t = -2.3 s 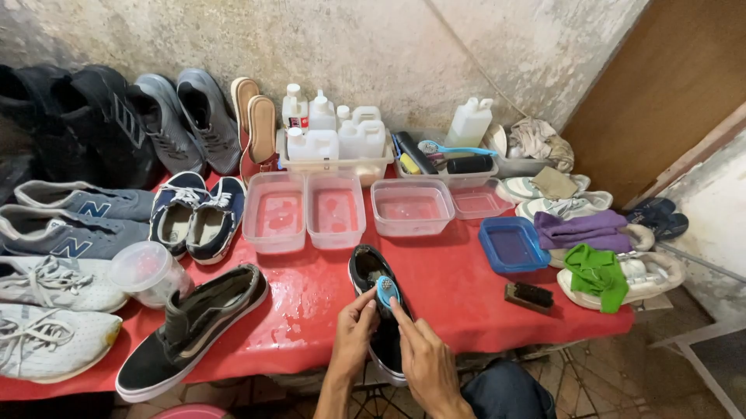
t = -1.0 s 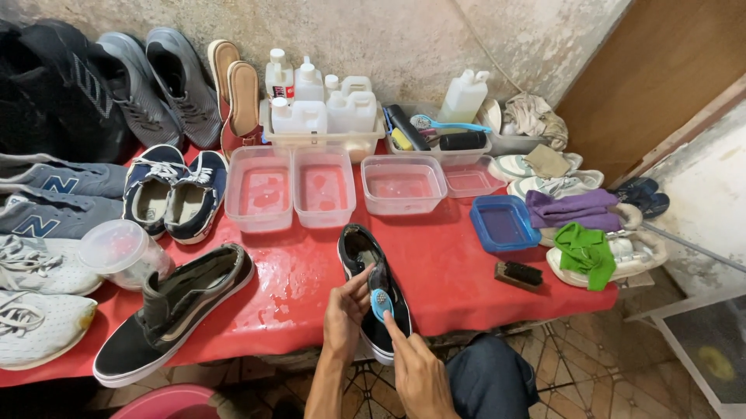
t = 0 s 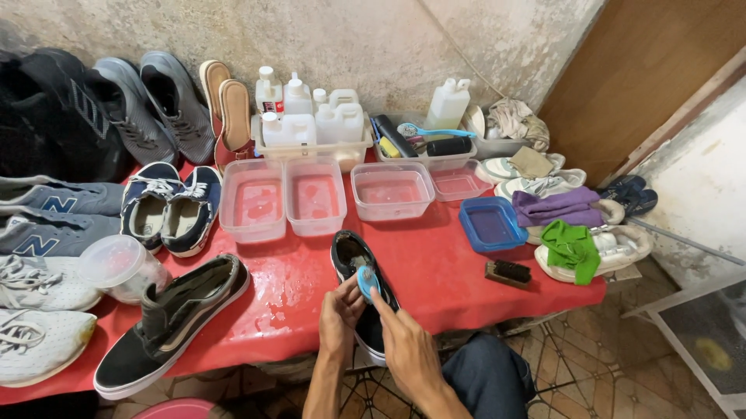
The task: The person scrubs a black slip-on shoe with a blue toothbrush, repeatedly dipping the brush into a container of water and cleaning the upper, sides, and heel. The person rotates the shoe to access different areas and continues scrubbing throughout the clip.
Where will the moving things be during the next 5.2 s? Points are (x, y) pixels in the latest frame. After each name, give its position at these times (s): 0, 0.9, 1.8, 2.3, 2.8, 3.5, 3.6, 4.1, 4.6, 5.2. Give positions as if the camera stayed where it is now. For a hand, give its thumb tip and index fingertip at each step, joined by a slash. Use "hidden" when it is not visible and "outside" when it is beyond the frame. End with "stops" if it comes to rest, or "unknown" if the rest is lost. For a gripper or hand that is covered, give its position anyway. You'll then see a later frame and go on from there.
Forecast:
black sneaker with white sole: (365, 294) (367, 296) (391, 294) (391, 294) (391, 294) (378, 289) (376, 287) (375, 293) stops
blue long-handled scrub brush: (378, 301) (384, 313) (414, 314) (425, 315) (429, 311) (399, 284) (396, 290) (395, 303) (392, 299) (382, 303)

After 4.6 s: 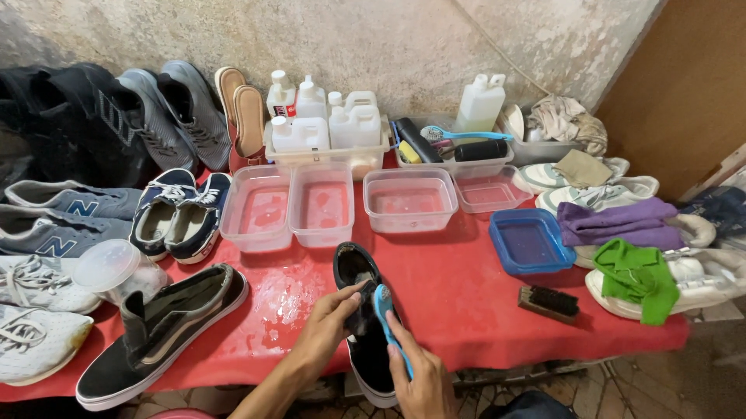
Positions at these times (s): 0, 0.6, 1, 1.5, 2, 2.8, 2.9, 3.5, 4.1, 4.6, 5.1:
blue long-handled scrub brush: (392, 331) (374, 336) (397, 315) (393, 315) (393, 322) (367, 345) (378, 334) (390, 324) (390, 351) (393, 341) (390, 329)
left hand: (358, 297)/(372, 282) (351, 302)/(368, 289) (352, 307)/(373, 289) (351, 309)/(373, 289) (356, 307)/(374, 288) (332, 287)/(371, 281) (331, 289)/(371, 282) (338, 290)/(370, 281) (372, 303)/(379, 309) (359, 297)/(373, 300) (360, 295)/(365, 308)
right hand: (392, 347)/(389, 312) (379, 355)/(371, 321) (398, 334)/(395, 299) (396, 333)/(391, 298) (395, 341)/(390, 306) (373, 368)/(364, 332) (384, 352)/(376, 317) (392, 344)/(389, 307) (392, 370)/(386, 332) (394, 364)/(396, 326) (389, 349)/(394, 314)

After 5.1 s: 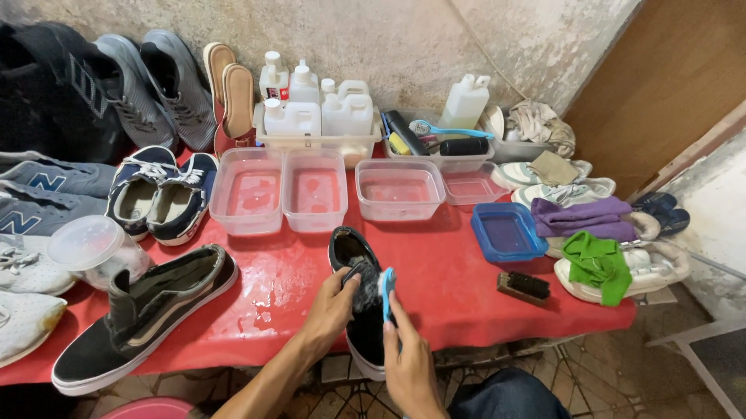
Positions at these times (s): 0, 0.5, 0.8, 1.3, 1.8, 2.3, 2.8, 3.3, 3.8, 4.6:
blue long-handled scrub brush: (388, 306) (372, 335) (379, 334) (381, 331) (394, 346) (410, 334) (422, 315) (413, 324) (417, 291) (403, 288)
left hand: (358, 274)/(363, 286) (357, 274)/(360, 289) (357, 273)/(364, 286) (360, 271)/(366, 280) (369, 310)/(364, 291) (364, 294)/(365, 291) (366, 284)/(361, 276) (363, 269)/(365, 279) stops
right hand: (388, 324)/(391, 293) (374, 360)/(375, 321) (380, 358)/(382, 319) (383, 355)/(383, 316) (401, 362)/(388, 327) (419, 344)/(401, 325) (425, 328)/(412, 308) (405, 326)/(384, 297) (410, 303)/(384, 294) (399, 295)/(370, 292)

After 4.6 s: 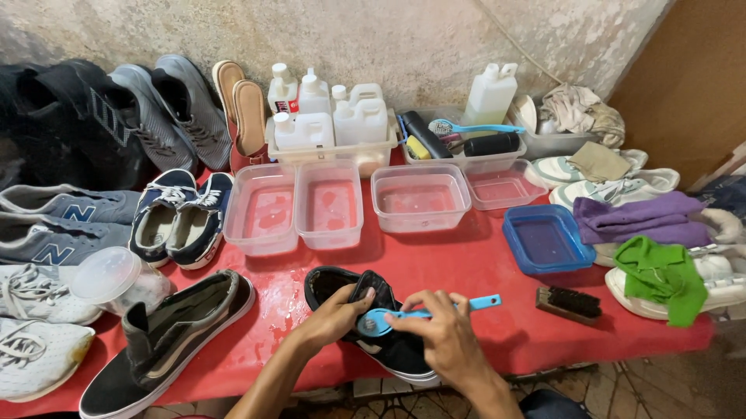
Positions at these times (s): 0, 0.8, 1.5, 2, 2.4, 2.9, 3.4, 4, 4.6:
blue long-handled scrub brush: (422, 314) (447, 312) (417, 321) (415, 315) (429, 310) (441, 313) (435, 295) (420, 306) (398, 317)
left hand: (374, 290)/(372, 304) (372, 290)/(375, 301) (374, 291)/(377, 302) (370, 277)/(380, 302) (367, 275)/(378, 297) (369, 275)/(373, 289) (360, 273)/(367, 283) (360, 272)/(352, 302) (356, 292)/(366, 278)
right hand: (419, 322)/(386, 321) (457, 325)/(415, 320) (413, 328)/(380, 327) (413, 322)/(380, 322) (428, 318)/(395, 317) (448, 322)/(407, 316) (429, 298)/(402, 292) (420, 313)/(387, 298) (403, 332)/(393, 293)

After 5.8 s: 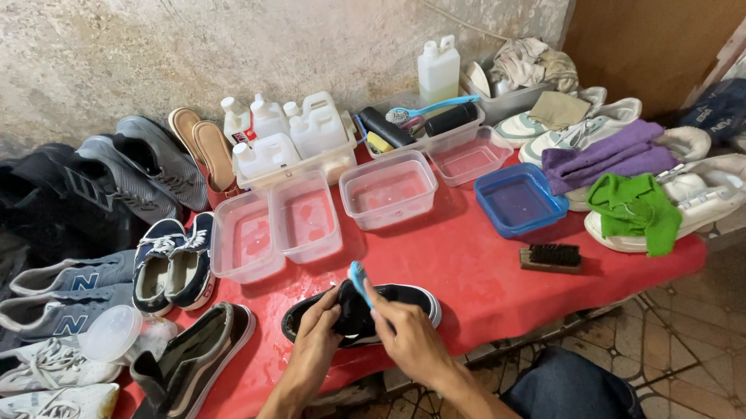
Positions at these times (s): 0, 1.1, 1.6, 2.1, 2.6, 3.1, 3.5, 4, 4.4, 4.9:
blue long-handled scrub brush: (371, 299) (371, 329) (362, 340) (359, 345) (357, 340) (374, 326) (375, 336) (361, 340) (357, 326) (370, 319)
left hand: (337, 309)/(343, 285) (321, 298)/(352, 281) (325, 298)/(355, 282) (319, 298)/(353, 282) (323, 297)/(355, 282) (349, 299)/(358, 280) (341, 302)/(345, 284) (334, 292)/(353, 282) (318, 288)/(355, 283) (317, 288)/(358, 276)
right hand: (374, 314)/(364, 277) (379, 347)/(368, 309) (368, 360)/(357, 322) (367, 365)/(354, 329) (369, 360)/(355, 325) (380, 345)/(375, 306) (380, 355)/(372, 317) (372, 363)/(357, 324) (364, 345)/(353, 308) (372, 335)/(368, 297)

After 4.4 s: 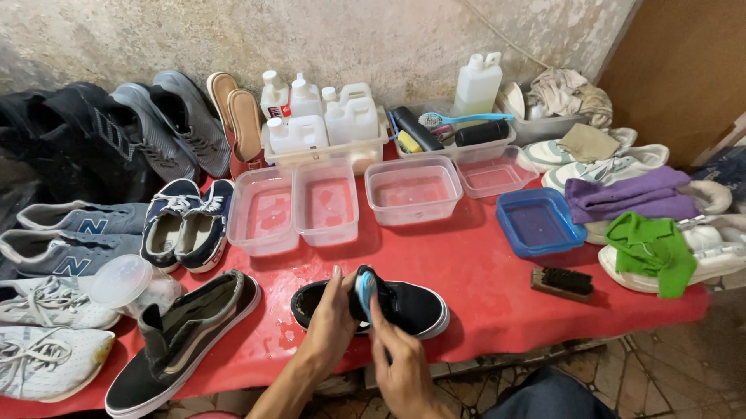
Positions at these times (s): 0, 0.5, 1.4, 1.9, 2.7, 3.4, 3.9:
blue long-handled scrub brush: (373, 314) (384, 310) (388, 305) (372, 330) (404, 314) (415, 315) (407, 316)
left hand: (339, 271)/(374, 272) (340, 270)/(377, 266) (358, 291)/(362, 273) (338, 283)/(366, 270) (364, 284)/(368, 286) (354, 278)/(360, 288) (352, 279)/(357, 283)
right hand: (377, 334)/(373, 296) (384, 326)/(385, 288) (388, 312)/(381, 276) (373, 347)/(367, 309) (406, 325)/(399, 288) (417, 328)/(408, 297) (410, 332)/(403, 299)

